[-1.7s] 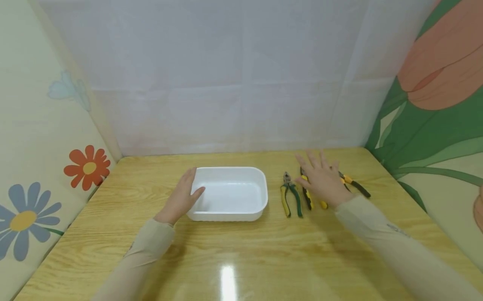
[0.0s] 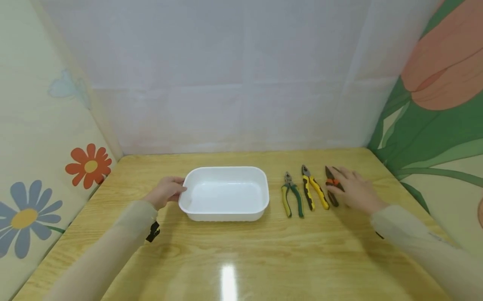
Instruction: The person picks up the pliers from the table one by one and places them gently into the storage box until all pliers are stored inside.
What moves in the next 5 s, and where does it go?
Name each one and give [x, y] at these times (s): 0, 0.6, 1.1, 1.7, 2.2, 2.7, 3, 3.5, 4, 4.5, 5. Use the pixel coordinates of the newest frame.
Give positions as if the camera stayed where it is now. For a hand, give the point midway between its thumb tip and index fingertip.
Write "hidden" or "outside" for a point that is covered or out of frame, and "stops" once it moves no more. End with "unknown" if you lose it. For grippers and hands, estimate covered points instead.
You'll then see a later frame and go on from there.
orange and black combination pliers: hidden [342, 180] [344, 179] [344, 180] [343, 180] [346, 180] [351, 180] [350, 177] [350, 174] [343, 172] [336, 169]
right hand: [332, 177] [343, 178] [349, 180] [352, 182] [353, 184] [354, 184] [359, 183] unknown

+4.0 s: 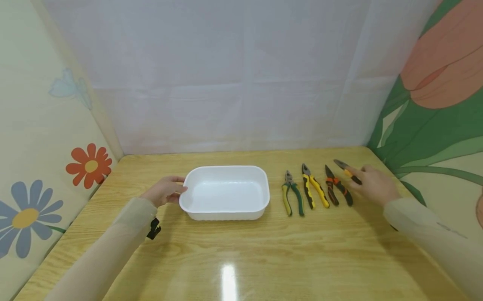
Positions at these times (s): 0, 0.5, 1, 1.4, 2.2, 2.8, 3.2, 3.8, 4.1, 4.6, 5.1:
orange and black combination pliers: [350, 172] [343, 170] [336, 168] [326, 168] [309, 167] [299, 169] [288, 171] [275, 172] [268, 173] [260, 175] [250, 178]
right hand: [353, 177] [346, 175] [339, 173] [330, 172] [313, 173] [302, 175] [291, 176] [277, 178] [271, 179] [261, 181] [252, 183]

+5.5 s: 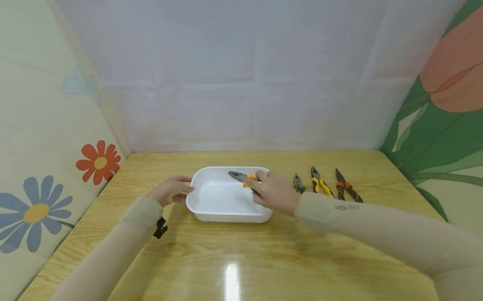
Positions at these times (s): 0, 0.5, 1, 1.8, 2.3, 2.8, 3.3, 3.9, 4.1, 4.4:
orange and black combination pliers: [250, 180] [238, 183] [229, 186] [219, 191] [216, 194] [215, 195] [218, 197] [220, 201] stops
right hand: [251, 187] [240, 189] [232, 192] [222, 198] [218, 198] [218, 200] [221, 203] [224, 207] [225, 204] [231, 196]

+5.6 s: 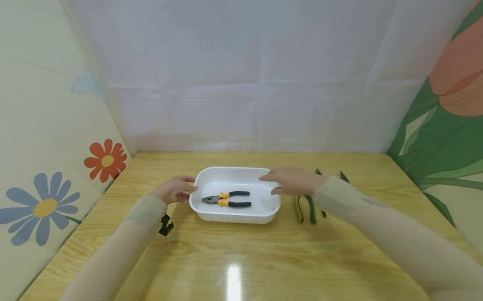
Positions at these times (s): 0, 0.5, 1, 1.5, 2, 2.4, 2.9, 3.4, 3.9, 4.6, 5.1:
right hand: [269, 188] [279, 190] [289, 190] [300, 189] [308, 187] [311, 187] [317, 188] [323, 188] [331, 187] [343, 188] [348, 189]

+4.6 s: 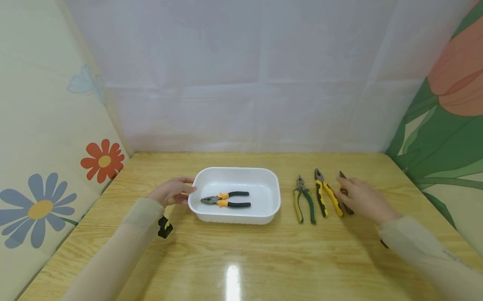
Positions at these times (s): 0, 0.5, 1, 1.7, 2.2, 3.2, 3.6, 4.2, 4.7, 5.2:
red and black needle-nose pliers: [345, 191] [345, 191] [346, 188] [346, 188] [347, 189] [348, 188] [348, 185] [349, 179] [347, 177] [345, 174]
right hand: [343, 188] [348, 189] [351, 194] [352, 197] [352, 197] [353, 193] [354, 188] [357, 183] stops

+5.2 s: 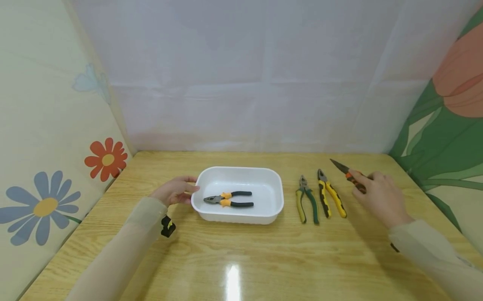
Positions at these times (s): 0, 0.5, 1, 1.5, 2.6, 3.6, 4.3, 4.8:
red and black needle-nose pliers: [352, 176] [347, 175] [338, 175] [332, 175] [316, 174] [292, 176] [278, 176] [266, 175]
right hand: [359, 181] [353, 181] [344, 182] [339, 182] [322, 180] [297, 183] [281, 182] [270, 181]

